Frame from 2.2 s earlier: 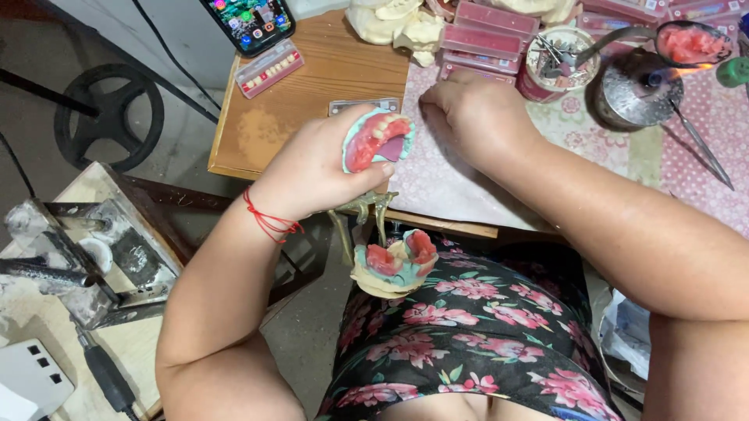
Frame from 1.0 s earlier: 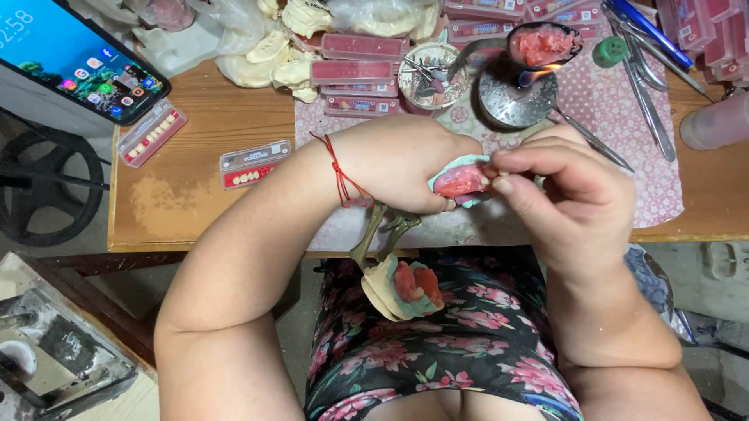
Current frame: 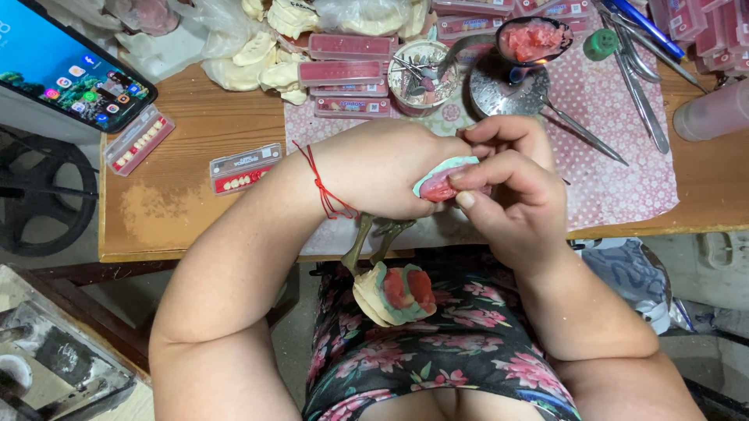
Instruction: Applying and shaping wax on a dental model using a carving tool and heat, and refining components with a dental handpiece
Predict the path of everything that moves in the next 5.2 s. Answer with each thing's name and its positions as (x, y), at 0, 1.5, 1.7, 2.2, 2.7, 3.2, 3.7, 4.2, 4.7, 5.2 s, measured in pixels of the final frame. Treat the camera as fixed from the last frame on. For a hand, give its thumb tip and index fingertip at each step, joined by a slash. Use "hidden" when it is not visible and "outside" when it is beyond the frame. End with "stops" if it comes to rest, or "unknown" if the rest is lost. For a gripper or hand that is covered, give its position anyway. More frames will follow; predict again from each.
dental models on hinged articulator: (442, 185) (437, 181) (437, 182) (440, 174) (447, 174) (443, 173) (453, 160) (466, 224) (470, 217) (476, 221)
left hand: (442, 200)/(459, 177) (433, 203)/(444, 177) (432, 202)/(444, 178) (434, 197)/(452, 171) (435, 199)/(451, 168) (436, 200)/(458, 164) (457, 171)/(485, 102) (454, 154)/(526, 153) (406, 196)/(460, 151) (446, 224)/(480, 167)
right hand: (457, 191)/(459, 181) (458, 187)/(454, 179) (460, 188)/(454, 181) (462, 190)/(457, 165) (471, 192)/(467, 157) (492, 190)/(507, 143) (422, 262)/(540, 152) (457, 286)/(486, 148) (463, 287)/(490, 159) (456, 281)/(495, 159)

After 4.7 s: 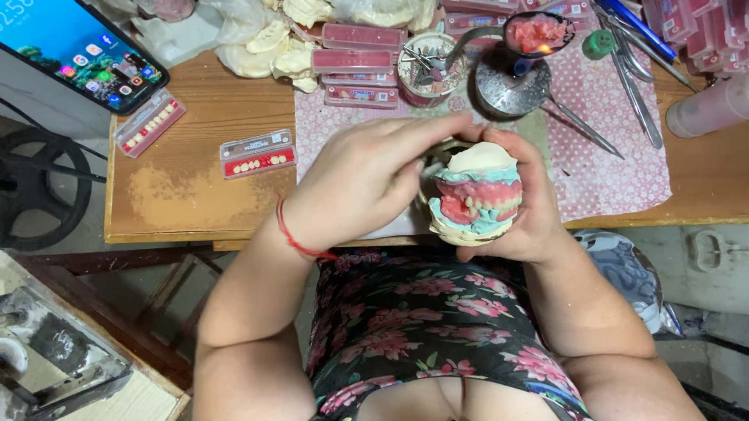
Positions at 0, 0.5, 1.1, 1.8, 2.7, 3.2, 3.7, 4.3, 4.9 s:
dental models on hinged articulator: (477, 194) (485, 195) (489, 193) (486, 191) (482, 192) (477, 193) (471, 195) (486, 193) (503, 198)
left hand: (418, 168)/(473, 121) (457, 195)/(491, 139) (457, 199)/(493, 137) (457, 195)/(493, 140) (465, 202)/(468, 202) (459, 196)/(458, 202) (456, 202)/(432, 183) (454, 237)/(451, 163) (452, 203)/(512, 136)
right hand: (469, 263)/(498, 138) (462, 258)/(503, 138) (460, 253)/(499, 135) (454, 243)/(499, 135) (462, 258)/(494, 140) (459, 259)/(490, 141) (450, 256)/(482, 141) (490, 262)/(487, 136) (542, 246)/(489, 126)

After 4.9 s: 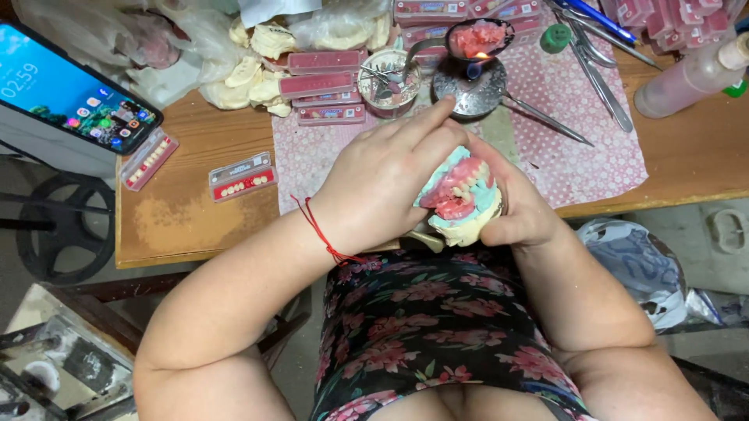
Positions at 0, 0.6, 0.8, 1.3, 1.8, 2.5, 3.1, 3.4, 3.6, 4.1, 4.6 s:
dental models on hinged articulator: (459, 194) (414, 141) (431, 135) (419, 134) (418, 133) (418, 132) (418, 131) (425, 141) stops
metal wax carving tool: (548, 120) (542, 110) (551, 118) (565, 69) (560, 98) (551, 103) (575, 82) (552, 92) (556, 97) (569, 58) (568, 64)
left hand: (416, 203)/(457, 136) (413, 159)/(418, 105) (422, 158)/(433, 104) (411, 159)/(422, 101) (411, 157)/(420, 100) (410, 156)/(428, 101) (410, 158)/(426, 106) (420, 166)/(430, 111) stops
right hand: (491, 236)/(444, 128) (534, 132)/(550, 121) (558, 119)/(540, 118) (542, 71)/(544, 58) (535, 108)/(550, 96) (530, 111)/(540, 94) (562, 84)/(562, 57) (568, 82)/(540, 81) (571, 85)/(545, 87) (593, 47)/(572, 52) (579, 48)/(565, 55)

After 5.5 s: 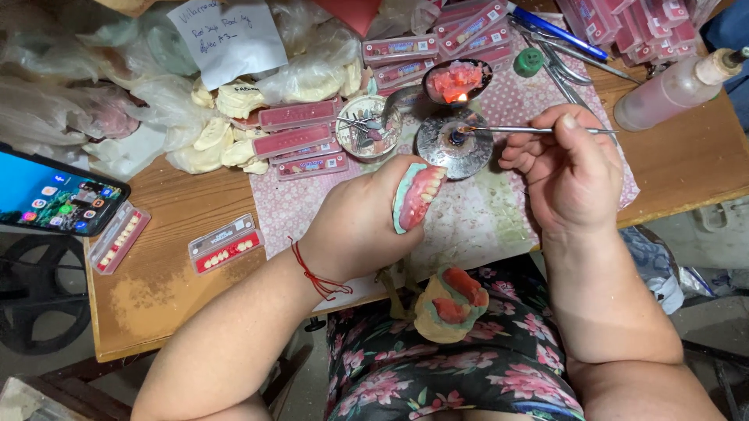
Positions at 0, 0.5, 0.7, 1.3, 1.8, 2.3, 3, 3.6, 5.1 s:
metal wax carving tool: (538, 130) (545, 166) (534, 196) (564, 101) (550, 104) (553, 101) (524, 199) (554, 103) (522, 202)
left hand: (418, 225)/(419, 172) (419, 225)/(414, 177) (419, 221)/(411, 181) (413, 222)/(407, 182) (411, 223)/(410, 176) (412, 222)/(406, 184) stops
right hand: (561, 120)/(539, 122) (569, 152)/(545, 154) (553, 195)/(537, 185) (583, 89)/(563, 92) (568, 88)/(548, 93) (582, 88)/(559, 92) (540, 200)/(522, 191) (578, 86)/(549, 91) (541, 205)/(521, 197)

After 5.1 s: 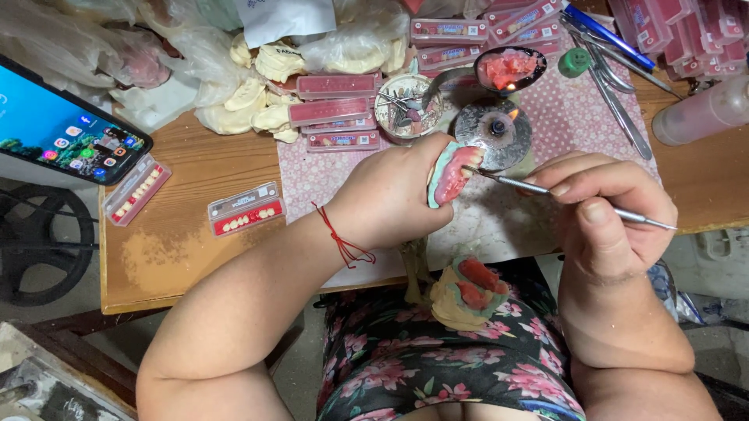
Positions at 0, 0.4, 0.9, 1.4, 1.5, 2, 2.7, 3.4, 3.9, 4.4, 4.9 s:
metal wax carving tool: (569, 198) (610, 102) (611, 102) (569, 185) (560, 199) (554, 205) (611, 102) (566, 190) (556, 204) (568, 210) (565, 214)
right hand: (592, 201)/(566, 193) (643, 88)/(603, 92) (646, 92)/(613, 95) (593, 194)/(561, 183) (581, 200)/(550, 194) (568, 212)/(538, 199) (637, 85)/(606, 90) (592, 191)/(563, 182) (573, 214)/(546, 201) (584, 219)/(558, 206) (580, 224)/(556, 214)

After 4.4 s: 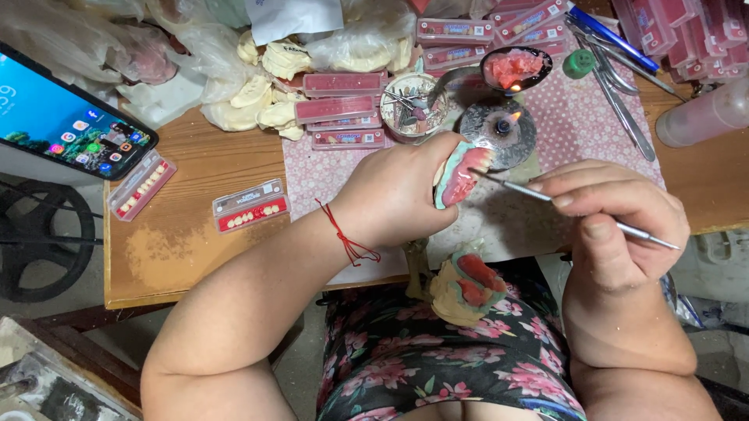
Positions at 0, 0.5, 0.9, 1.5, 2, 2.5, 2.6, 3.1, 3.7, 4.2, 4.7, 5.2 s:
dental models on hinged articulator: (461, 178) (458, 176) (458, 177) (456, 173) (456, 172) (454, 172) (455, 172) (455, 172) (454, 172) (454, 171) (450, 170) (433, 150)
metal wax carving tool: (573, 208) (571, 213) (566, 209) (619, 106) (624, 128) (571, 179) (564, 188) (555, 193) (566, 180) (627, 116) (639, 122) (554, 206)
left hand: (454, 204)/(452, 165) (451, 202)/(448, 168) (450, 204)/(453, 162) (445, 203)/(452, 160) (445, 202)/(451, 159) (443, 201)/(447, 163) (444, 201)/(445, 164) (444, 203)/(450, 160) (443, 202)/(445, 164) (443, 200)/(450, 161) (440, 199)/(457, 150) (433, 178)/(450, 112)
right hand: (590, 217)/(564, 204) (586, 223)/(561, 213) (587, 223)/(556, 208) (654, 92)/(618, 93) (658, 122)/(621, 122) (596, 189)/(567, 176) (590, 194)/(560, 183) (574, 205)/(543, 193) (589, 190)/(552, 175) (652, 112)/(625, 109) (665, 123)/(636, 107) (492, 297)/(550, 250)

